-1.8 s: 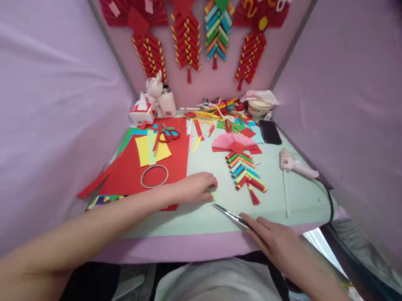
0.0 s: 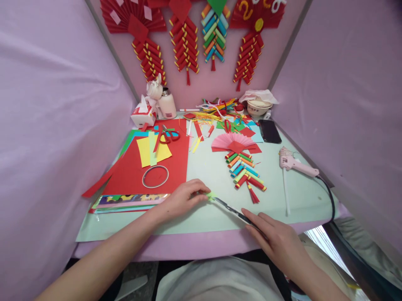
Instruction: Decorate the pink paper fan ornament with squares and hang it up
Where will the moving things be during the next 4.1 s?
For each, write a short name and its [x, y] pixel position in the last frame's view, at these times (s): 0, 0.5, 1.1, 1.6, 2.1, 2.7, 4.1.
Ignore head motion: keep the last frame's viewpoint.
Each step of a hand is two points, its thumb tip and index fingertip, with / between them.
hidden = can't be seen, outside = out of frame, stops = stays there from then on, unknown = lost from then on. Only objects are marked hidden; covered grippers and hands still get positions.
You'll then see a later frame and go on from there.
black and silver craft knife: [235, 212] [240, 212] [237, 213] [237, 215] [236, 216] [234, 218] [230, 229]
small light green paper square: [210, 196] [212, 197] [210, 196] [210, 202] [210, 203] [211, 205] hidden
left hand: [207, 196]/[211, 195] [206, 194]/[212, 197] [206, 195]/[215, 191] [207, 197]/[223, 196] [207, 204]/[216, 207] [210, 199]/[213, 205] unknown
right hand: [252, 227]/[242, 211] [253, 225]/[244, 210] [253, 227]/[243, 211] [253, 226]/[244, 211] [248, 226]/[240, 212] [243, 225]/[236, 212] [245, 243]/[237, 226]

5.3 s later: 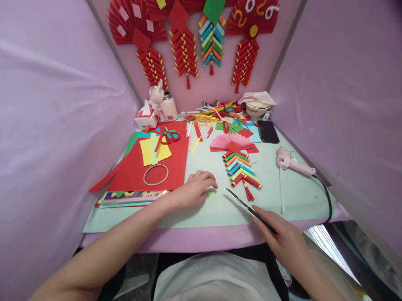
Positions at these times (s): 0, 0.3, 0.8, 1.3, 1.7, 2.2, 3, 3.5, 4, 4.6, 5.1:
black and silver craft knife: [247, 208] [245, 208] [240, 210] [240, 209] [239, 210] [238, 209] [235, 211] [232, 220] [246, 206] [265, 172] [259, 170]
small light green paper square: [212, 184] [212, 184] [212, 184] [212, 184] [212, 184] [212, 184] [212, 184] [212, 184] [212, 184] [212, 184] [196, 179]
left hand: [206, 193]/[216, 192] [212, 200]/[213, 194] [212, 200]/[214, 196] [212, 201]/[214, 196] [212, 200]/[217, 199] [213, 196]/[215, 199] [214, 194]/[213, 194] [214, 192]/[212, 195] [211, 200]/[212, 196] [210, 198]/[212, 202] [192, 174]/[195, 174]
right hand: [259, 222]/[253, 207] [255, 219]/[248, 207] [249, 217]/[242, 206] [250, 217]/[243, 205] [247, 217]/[239, 205] [245, 215]/[238, 203] [244, 219]/[236, 206] [244, 228]/[234, 214] [256, 217]/[248, 204] [267, 184]/[271, 175] [262, 174]/[266, 169]

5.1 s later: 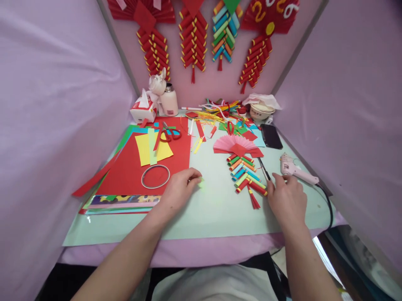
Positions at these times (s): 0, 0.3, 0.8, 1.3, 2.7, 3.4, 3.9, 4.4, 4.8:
small light green paper square: [217, 202] [216, 201] [217, 203] [218, 206] [203, 195] [207, 211] [210, 218] [198, 170] [198, 172]
small light green paper square: [201, 184] [200, 184] [200, 183] [199, 187] hidden hidden hidden hidden [197, 172]
left hand: [198, 179]/[201, 178] [196, 181]/[201, 180] [197, 183]/[201, 182] [193, 184]/[201, 188] [188, 177]/[197, 176] [189, 177]/[198, 177] [193, 180]/[200, 177] [197, 170]/[204, 172] [200, 173]/[201, 173]
right hand: [271, 181]/[273, 176] [226, 197]/[221, 193] [221, 198]/[217, 199] [220, 219]/[216, 211] [205, 199]/[199, 183] [210, 230]/[204, 217] [221, 220]/[210, 214] [204, 171]/[196, 168] [207, 171]/[204, 165]

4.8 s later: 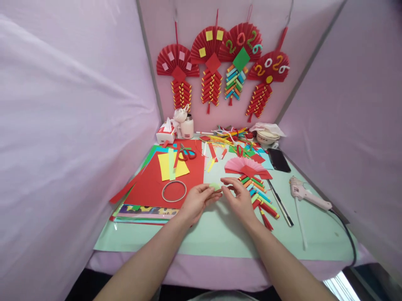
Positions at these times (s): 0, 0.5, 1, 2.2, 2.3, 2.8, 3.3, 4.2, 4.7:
left hand: [218, 188]/[218, 188] [222, 190]/[221, 192] [221, 190]/[220, 191] [221, 192]/[219, 193] [220, 193]/[219, 194] [218, 189]/[223, 192] [213, 193]/[216, 192] stops
right hand: [223, 187]/[220, 181] [222, 187]/[221, 190] [224, 185]/[224, 188] [220, 190]/[219, 187] [219, 190]/[218, 190] [222, 188]/[221, 190] [219, 192]/[218, 194] [223, 195]/[217, 193] [223, 195]/[218, 190]

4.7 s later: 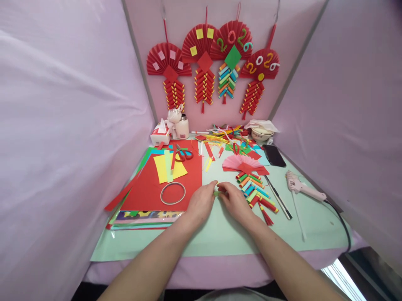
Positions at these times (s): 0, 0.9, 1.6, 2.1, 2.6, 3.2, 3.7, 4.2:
small light green paper square: [217, 190] [216, 187] [217, 179] [206, 172] [214, 174] stops
left hand: [212, 194]/[217, 182] [213, 195]/[217, 180] [212, 193]/[214, 187] [221, 201]/[222, 203] [221, 202]/[221, 203] [215, 195]/[209, 185] [216, 196]/[205, 182] [218, 199]/[205, 183]
right hand: [223, 194]/[217, 188] [222, 192]/[218, 186] [219, 179]/[220, 180] [211, 172]/[209, 173] [219, 175]/[215, 174] [189, 151]/[189, 152] [178, 159]/[179, 155] [183, 152]/[185, 151]

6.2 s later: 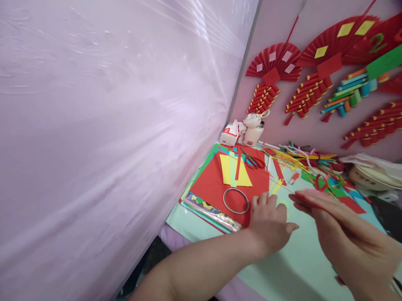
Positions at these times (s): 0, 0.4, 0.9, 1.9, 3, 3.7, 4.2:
long red paper strip: hidden [288, 224] [286, 178] [300, 190] [316, 192] [324, 202] [323, 201]
left hand: [300, 224]/[284, 209] [287, 206]/[291, 206] [298, 209]/[294, 200] [311, 220]/[306, 211] [323, 230]/[320, 223] [325, 243]/[321, 231] [327, 241]/[325, 237]

